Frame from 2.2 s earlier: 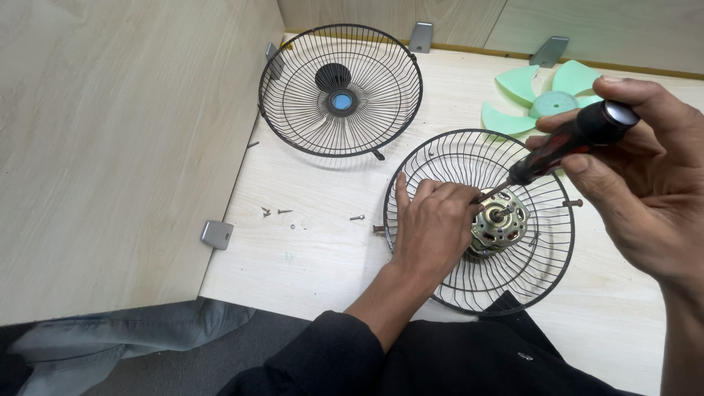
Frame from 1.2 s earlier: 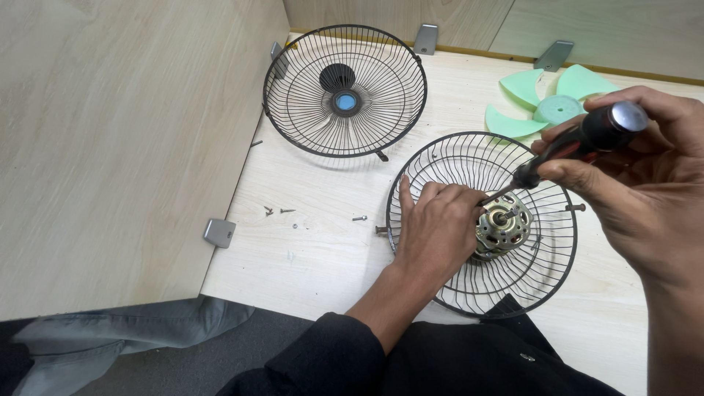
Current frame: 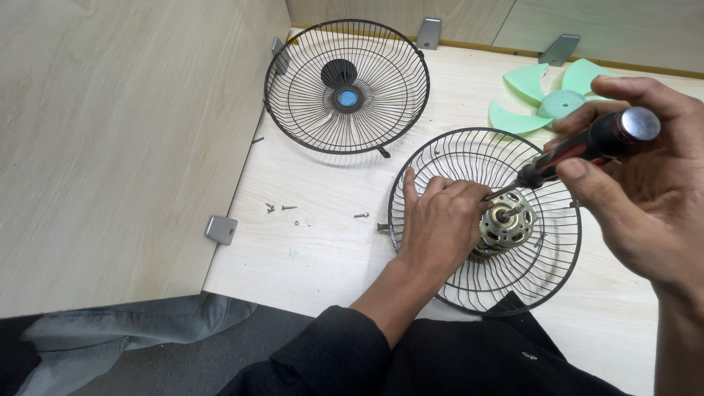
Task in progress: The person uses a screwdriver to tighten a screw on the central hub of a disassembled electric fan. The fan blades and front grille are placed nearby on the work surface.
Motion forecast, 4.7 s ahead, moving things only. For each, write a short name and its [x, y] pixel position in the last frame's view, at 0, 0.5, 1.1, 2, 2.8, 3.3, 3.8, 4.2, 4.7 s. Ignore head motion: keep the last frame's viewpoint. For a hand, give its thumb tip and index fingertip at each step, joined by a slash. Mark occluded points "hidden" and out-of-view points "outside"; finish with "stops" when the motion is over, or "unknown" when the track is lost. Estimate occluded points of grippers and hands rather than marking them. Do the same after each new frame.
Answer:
black and red screwdriver: [570, 154] [565, 142] [560, 150] [585, 157] [574, 142] [568, 144] [556, 149] [565, 155] [566, 149]
left hand: [482, 206]/[484, 195] [476, 204]/[484, 195] [473, 208]/[486, 196] [483, 206]/[480, 197] [476, 209]/[473, 198] [477, 208]/[477, 202] [489, 210]/[480, 205] stops
right hand: [565, 162]/[602, 90] [562, 151]/[610, 95] [566, 162]/[578, 106] [609, 153]/[627, 76] [570, 149]/[632, 83] [590, 142]/[606, 84] [556, 151]/[607, 85] [574, 155]/[589, 75] [573, 157]/[587, 102]

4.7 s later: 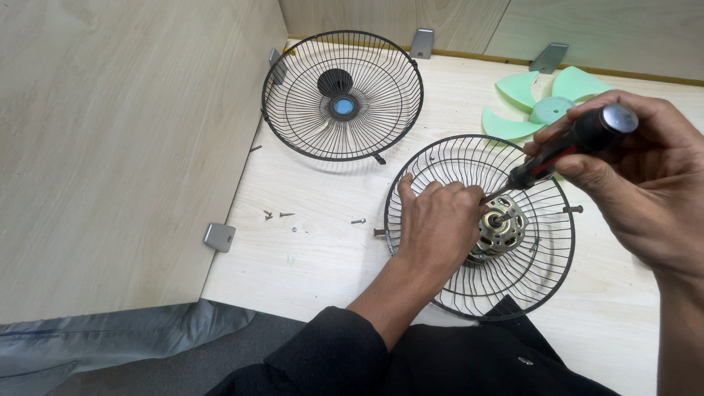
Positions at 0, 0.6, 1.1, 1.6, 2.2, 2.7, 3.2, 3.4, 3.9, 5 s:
black and red screwdriver: [553, 153] [549, 160] [542, 151] [550, 154] [545, 161] [550, 158] [537, 154] [533, 157] [543, 149] [548, 140]
left hand: [481, 214]/[473, 214] [474, 213]/[472, 216] [476, 211]/[474, 215] [469, 215]/[472, 212] [467, 215]/[473, 211] [466, 211]/[472, 208] [474, 213]/[475, 207] [474, 220]/[477, 212] [474, 213]/[480, 205] [465, 217]/[477, 202]
right hand: [560, 161]/[571, 109] [556, 166]/[569, 92] [542, 153]/[563, 103] [559, 162]/[566, 103] [555, 178]/[551, 119] [561, 174]/[554, 131] [539, 167]/[558, 129] [523, 172]/[552, 123] [557, 154]/[559, 105] [551, 146]/[597, 91]

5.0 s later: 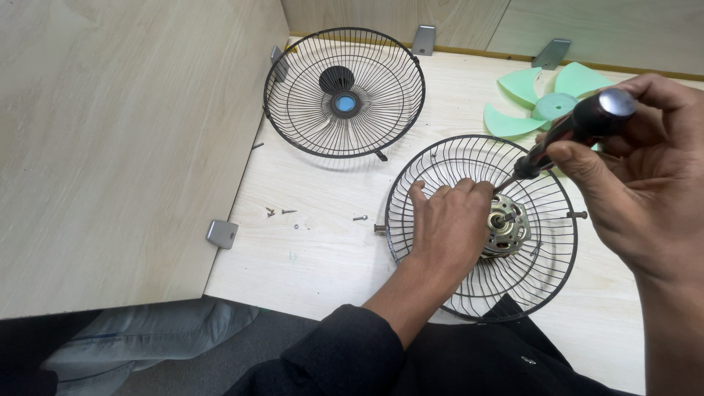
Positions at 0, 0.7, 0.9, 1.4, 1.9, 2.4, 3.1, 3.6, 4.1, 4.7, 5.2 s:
black and red screwdriver: [557, 139] [550, 147] [554, 143] [569, 157] [561, 141] [568, 162] [570, 142] [564, 144] [562, 139] [563, 149] [555, 156]
left hand: [470, 215]/[482, 200] [475, 212]/[486, 197] [477, 216]/[486, 200] [494, 208]/[487, 207] [488, 210]/[487, 204] [482, 209]/[491, 205] [479, 207]/[490, 197] [478, 210]/[488, 202] [479, 210]/[488, 199] [481, 211]/[488, 203] [476, 214]/[485, 202]
right hand: [560, 145]/[608, 89] [539, 153]/[566, 101] [537, 139]/[588, 100] [575, 156]/[571, 94] [548, 140]/[585, 106] [566, 163]/[558, 98] [569, 142]/[583, 102] [562, 160]/[573, 114] [547, 149]/[597, 104] [567, 162]/[567, 114] [555, 170]/[562, 128]

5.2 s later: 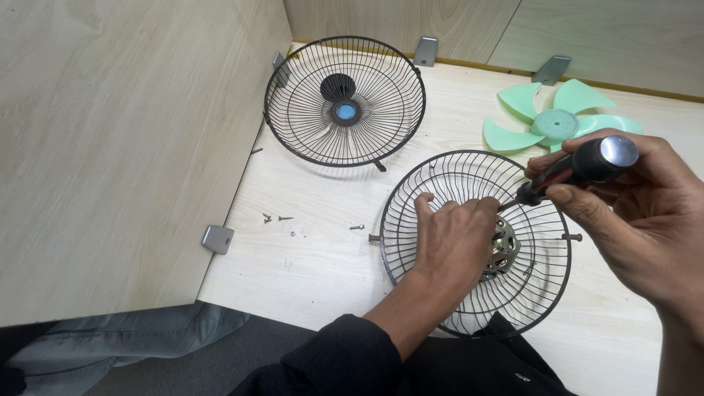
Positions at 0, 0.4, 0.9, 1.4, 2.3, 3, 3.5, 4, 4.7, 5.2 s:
black and red screwdriver: [562, 175] [562, 176] [563, 176] [549, 179] [559, 171] [554, 168] [552, 172] [559, 165] [570, 162] [581, 167]
left hand: [478, 227]/[487, 215] [493, 222]/[481, 211] [493, 229]/[483, 220] [475, 228]/[468, 221] [477, 225]/[482, 218] [487, 227]/[484, 218] [482, 226]/[484, 222] [481, 227]/[489, 221] [481, 235]/[487, 225] [482, 237]/[490, 222]
right hand: [561, 190]/[570, 148] [559, 191]/[570, 148] [559, 191]/[567, 148] [550, 196]/[555, 153] [577, 173]/[588, 107] [542, 169]/[594, 123] [552, 181]/[556, 133] [544, 167]/[580, 123] [568, 169]/[575, 133] [592, 162]/[593, 125]

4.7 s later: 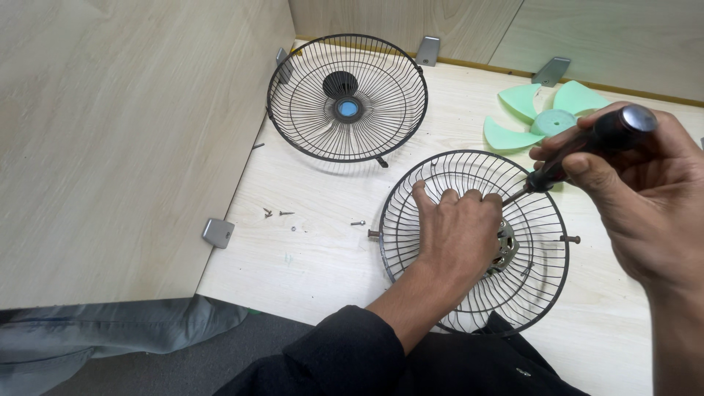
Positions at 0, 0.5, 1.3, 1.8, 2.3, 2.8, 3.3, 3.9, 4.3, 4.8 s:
black and red screwdriver: [573, 154] [584, 158] [580, 152] [607, 173] [563, 172] [548, 190] [554, 192] [546, 186] [543, 177] [535, 198]
left hand: [482, 230]/[488, 220] [483, 232]/[491, 217] [486, 229]/[495, 215] [476, 238]/[484, 216] [464, 239]/[462, 226] [455, 237]/[450, 225] [476, 235]/[460, 218] [464, 228]/[463, 221] [471, 234]/[462, 225] [470, 226]/[467, 225]
right hand: [570, 161]/[578, 126] [595, 153]/[596, 117] [568, 158]/[608, 127] [673, 129]/[628, 115] [676, 129]/[580, 167] [652, 133]/[555, 186] [652, 154]/[560, 173] [613, 165]/[549, 133] [574, 173]/[566, 135] [541, 189]/[547, 153]

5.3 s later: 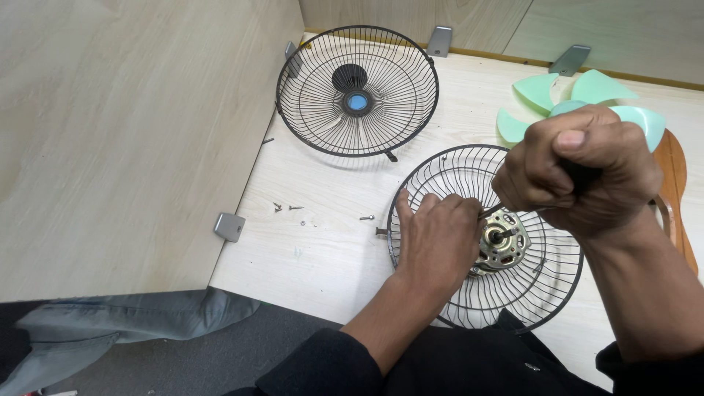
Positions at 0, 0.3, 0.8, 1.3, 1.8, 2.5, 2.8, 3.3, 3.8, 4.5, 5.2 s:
black and red screwdriver: [544, 179] [545, 173] [548, 165] [548, 169] [539, 172] [538, 174] [547, 171] [541, 169] [542, 164] [542, 163] [556, 157]
left hand: [474, 223]/[471, 219] [476, 225]/[470, 218] [468, 219]/[472, 219] [464, 221]/[469, 221] [467, 221]/[472, 221] [463, 226]/[471, 220] [490, 224]/[475, 222] [463, 220]/[470, 227] [465, 226]/[472, 221] [466, 223]/[474, 218] [492, 220]/[482, 227]
right hand: [576, 133]/[573, 189] [607, 104]/[562, 170] [595, 96]/[543, 140] [590, 97]/[599, 164] [586, 95]/[547, 163] [610, 101]/[561, 164] [624, 103]/[564, 161] [564, 88]/[582, 164] [594, 87]/[553, 153] [586, 81]/[568, 156] [591, 79]/[571, 161]

